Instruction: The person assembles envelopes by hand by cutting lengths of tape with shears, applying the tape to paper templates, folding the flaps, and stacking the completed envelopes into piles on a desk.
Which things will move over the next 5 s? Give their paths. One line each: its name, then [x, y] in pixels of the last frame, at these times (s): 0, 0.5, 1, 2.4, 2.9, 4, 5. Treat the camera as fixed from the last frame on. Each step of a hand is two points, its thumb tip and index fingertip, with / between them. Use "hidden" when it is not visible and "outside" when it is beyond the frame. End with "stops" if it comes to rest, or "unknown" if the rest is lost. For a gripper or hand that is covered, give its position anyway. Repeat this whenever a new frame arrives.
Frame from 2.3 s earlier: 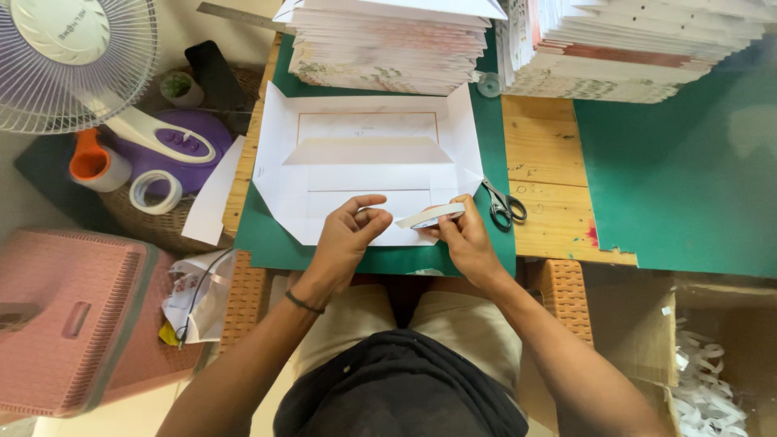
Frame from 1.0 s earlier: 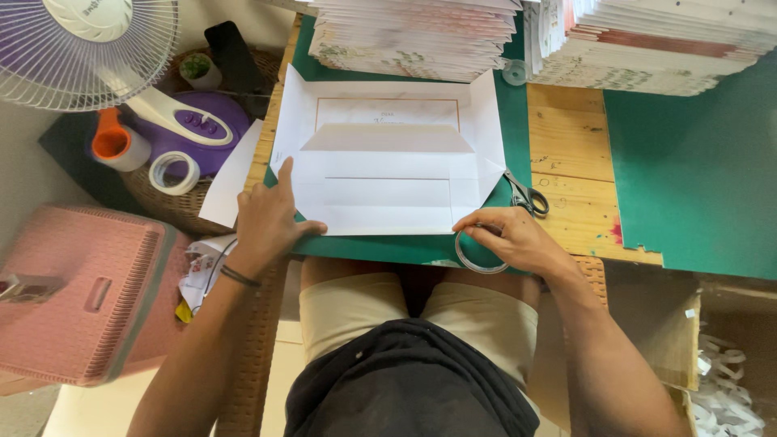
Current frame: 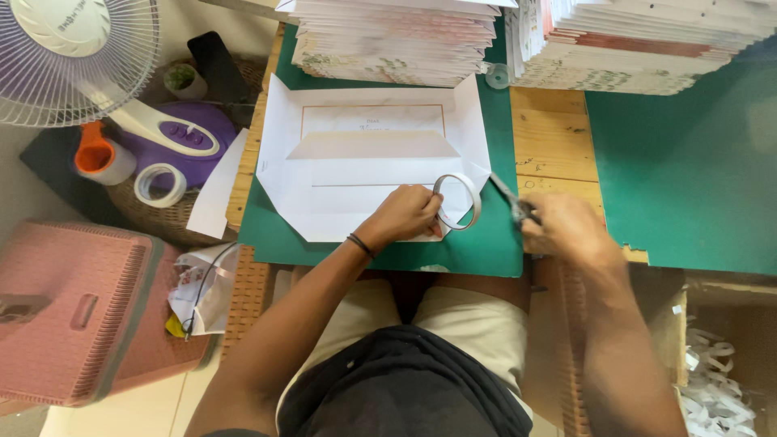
white folded paper template: [373, 161] [368, 161] [365, 155] [383, 187] [384, 182] [371, 181] [378, 164]
thin white tape roll: [456, 202] [459, 202] [436, 201] [500, 143] stops
black-handled scissors: [515, 204] [515, 187] [525, 174] [507, 196] stops
left hand: [442, 196]/[432, 225] [444, 193]/[434, 211] [429, 187]/[428, 209] [338, 221]/[305, 184] [335, 221]/[301, 182] [330, 213]/[293, 170] [331, 185]/[304, 149]
right hand: [525, 220]/[521, 200] [533, 198]/[513, 182] [533, 188]/[528, 157] [322, 166]/[322, 163] [317, 168]/[319, 153] [485, 119]/[480, 123] [300, 242]/[305, 236]

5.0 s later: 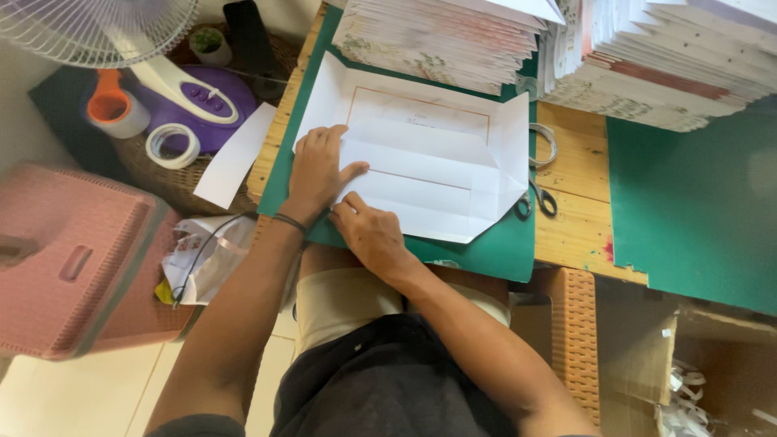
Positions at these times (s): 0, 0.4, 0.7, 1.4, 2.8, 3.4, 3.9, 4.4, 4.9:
white folded paper template: [415, 153] [412, 151] [415, 155] [406, 162] [418, 155] [430, 140] [423, 159] [418, 156] [419, 152]
white card strip: [234, 157] [234, 157] [234, 157] [234, 157] [234, 153] [406, 189] [416, 182] stops
left hand: [367, 167]/[346, 128] [363, 168]/[342, 128] [363, 170]/[342, 131] [356, 178]/[337, 142] [234, 208]/[206, 192] [273, 130]/[262, 120] [343, 182]/[347, 157] [335, 182]/[340, 157] [334, 182]/[340, 156]
right hand: [332, 218]/[337, 213] [341, 228]/[344, 222] [341, 218]/[342, 211] [736, 266]/[707, 272] [467, 207]/[468, 202] [485, 206]/[476, 198] [486, 202]/[497, 183] [484, 210]/[495, 190] [487, 207]/[497, 191]

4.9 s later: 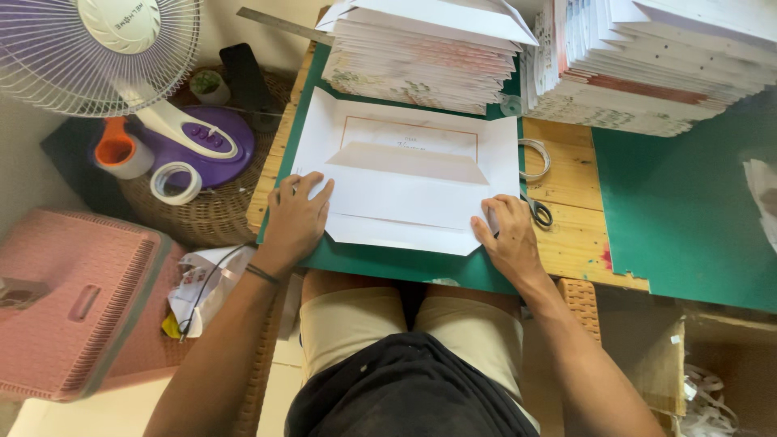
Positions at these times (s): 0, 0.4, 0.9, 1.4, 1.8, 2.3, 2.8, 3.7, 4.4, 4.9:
white folded paper template: [407, 174] [406, 173] [404, 173] [403, 178] [404, 182] [402, 200] [397, 204] [400, 199] [398, 190] [395, 206]
white card strip: [407, 199] [405, 198] [403, 200] [405, 201] [413, 218] [436, 234] [432, 239] [396, 233] hidden hidden
left hand: [327, 208]/[331, 183] [327, 208]/[331, 183] [327, 209]/[330, 186] [406, 234]/[396, 211] [410, 240]/[397, 220] [356, 221]/[323, 188] [328, 219]/[315, 171] [328, 250]/[323, 211] [392, 244]/[382, 197] [369, 236]/[348, 189]
right hand: [475, 221]/[484, 205] [477, 220]/[485, 205] [475, 218]/[483, 205] [486, 206]/[472, 200] [495, 216]/[480, 196] [373, 245]/[378, 243] [337, 250]/[370, 245] [461, 283]/[468, 251] [409, 260]/[412, 223] [410, 249]/[427, 217]

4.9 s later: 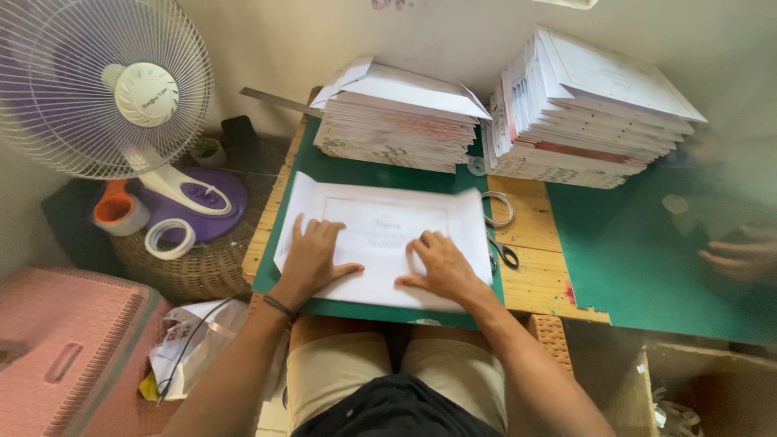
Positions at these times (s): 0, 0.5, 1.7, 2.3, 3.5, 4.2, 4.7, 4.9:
white folded paper template: [384, 243] [605, 246] hidden hidden hidden hidden hidden hidden
left hand: [361, 271]/[342, 228] [350, 233]/[334, 201] [206, 340]/[196, 336] [225, 321]/[226, 316] [219, 320]/[205, 323] [225, 334]/[217, 328] [234, 332]/[233, 323] [232, 339]/[230, 331]
right hand: [399, 281]/[413, 252] [578, 260]/[598, 253] [378, 240]/[379, 227] stops

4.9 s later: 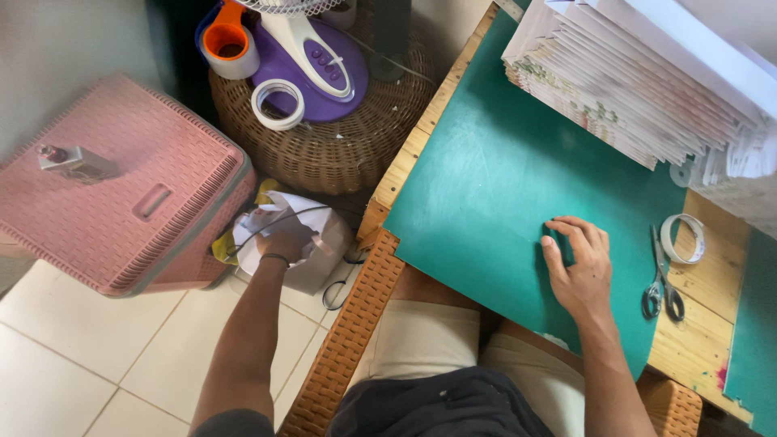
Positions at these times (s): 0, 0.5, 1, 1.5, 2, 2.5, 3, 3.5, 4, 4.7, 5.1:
bunch of white card strips: hidden hidden [249, 223] [262, 225] [282, 155] [318, 133] [338, 127] [345, 122] [358, 126] [369, 142] [369, 142]
white folded paper template: [670, 44] [670, 44] [670, 44] [670, 44] [670, 44] [670, 44] [670, 44] [670, 44] [670, 44] [663, 38] [523, 218]
left hand: [297, 250]/[295, 239] [270, 245]/[269, 245] [267, 247]/[267, 247] [251, 232]/[238, 227] [243, 125]/[223, 106] [273, 165]/[270, 171] [304, 166]/[279, 155] [308, 164]/[291, 151] [336, 184]/[317, 148] [363, 156]/[333, 109] [487, 240]/[491, 221]
right hand: [546, 237]/[550, 225] [548, 238]/[552, 224] [549, 237]/[554, 225] [552, 238]/[557, 226] [557, 241]/[561, 228] [558, 243]/[562, 230] [556, 240]/[560, 227] [556, 240]/[559, 226] [559, 238]/[562, 226] [637, 107]/[686, 68] [553, 314]/[556, 283]

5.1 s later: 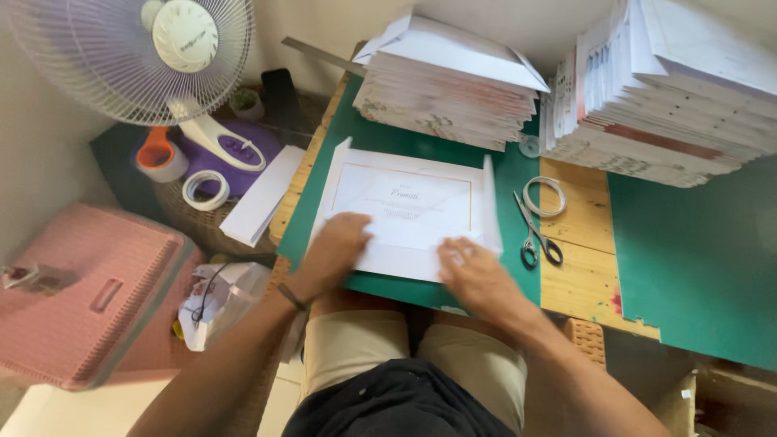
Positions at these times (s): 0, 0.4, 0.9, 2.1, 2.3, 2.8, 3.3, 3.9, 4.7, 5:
thin white tape roll: [544, 197] [544, 197] [544, 197] [475, 272] [455, 274] [497, 267] [512, 267] [496, 257] [457, 221] [444, 250]
black-handled scissors: [535, 235] [535, 235] [535, 235] [535, 235] [535, 235] [535, 235] [535, 235] [535, 235] [516, 288] [487, 275]
white folded paper template: [407, 212] [407, 213] [407, 204] [414, 248] [414, 248] [419, 250] [414, 257] [412, 256] [395, 250] [398, 254]
left hand: [365, 234]/[365, 218] [355, 274]/[335, 207] [349, 225]/[342, 189] [402, 261]/[404, 240] [417, 277]/[424, 260] [354, 227]/[349, 215] [353, 231]/[330, 184] [487, 243]/[484, 235] [444, 214]/[446, 225] [451, 234]/[450, 237]
right hand: [439, 280]/[434, 254] [463, 281]/[481, 231] [490, 216]/[489, 208] [501, 282]/[488, 288] [483, 289]/[474, 292] [492, 245]/[485, 244] [500, 248]/[491, 246] [526, 236]/[528, 229] [534, 312]/[530, 278] [492, 296]/[506, 272]

